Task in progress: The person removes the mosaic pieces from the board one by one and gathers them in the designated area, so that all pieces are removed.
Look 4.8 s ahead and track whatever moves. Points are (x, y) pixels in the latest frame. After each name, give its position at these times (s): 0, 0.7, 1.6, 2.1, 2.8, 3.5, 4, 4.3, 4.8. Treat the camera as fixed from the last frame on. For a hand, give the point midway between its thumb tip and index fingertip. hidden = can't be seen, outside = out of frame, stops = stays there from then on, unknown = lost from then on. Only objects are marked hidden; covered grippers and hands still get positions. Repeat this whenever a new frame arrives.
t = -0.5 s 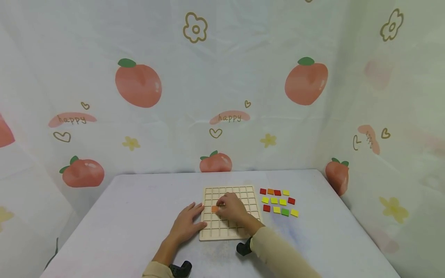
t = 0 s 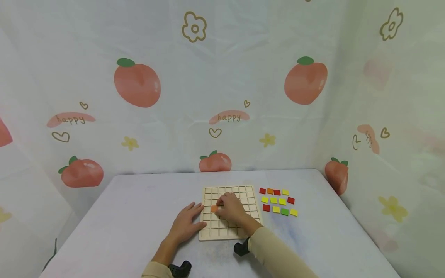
orange square mosaic tile: (215, 209) (213, 208) (220, 206) (228, 205) (241, 202) (258, 200) (272, 201) (281, 202) (292, 203)
right hand: (214, 212) (212, 213) (218, 209) (226, 207) (239, 204) (257, 201) (269, 202) (279, 202) (291, 202)

